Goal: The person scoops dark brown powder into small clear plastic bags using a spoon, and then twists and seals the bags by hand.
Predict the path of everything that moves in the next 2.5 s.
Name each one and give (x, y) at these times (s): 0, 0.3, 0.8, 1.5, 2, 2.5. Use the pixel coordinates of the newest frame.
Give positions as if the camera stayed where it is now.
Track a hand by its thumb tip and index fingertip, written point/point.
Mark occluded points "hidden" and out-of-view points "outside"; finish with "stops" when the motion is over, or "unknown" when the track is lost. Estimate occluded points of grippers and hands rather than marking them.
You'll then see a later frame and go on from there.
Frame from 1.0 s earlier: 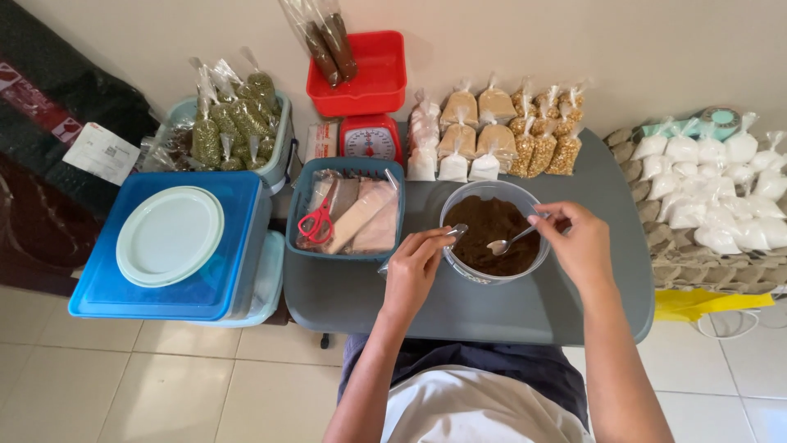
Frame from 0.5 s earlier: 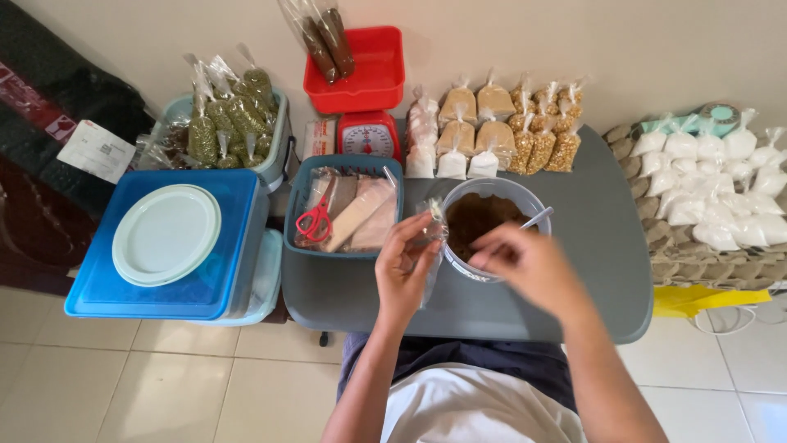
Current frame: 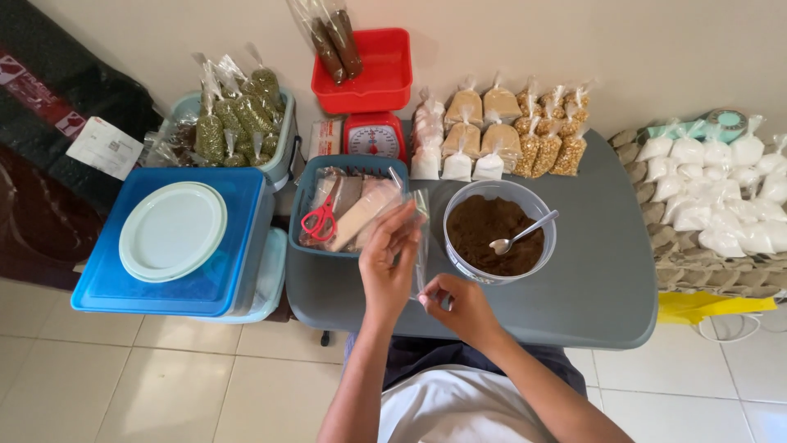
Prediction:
metal spoon: (523, 233) (523, 233) (520, 234) (501, 226) (487, 227) (475, 228)
empty narrow clear plastic bag: (421, 249) (418, 253) (440, 270) (422, 280) (426, 283) (428, 286)
left hand: (416, 233)/(411, 205) (421, 225)/(418, 202) (459, 244)/(467, 236) (440, 238)/(443, 220) (446, 242)/(453, 224) (450, 242)/(457, 227)
right hand: (427, 298)/(424, 295) (422, 303)/(414, 295) (541, 212)/(547, 207) (511, 224)/(504, 222) (497, 257)/(495, 254) (492, 241)/(479, 234)

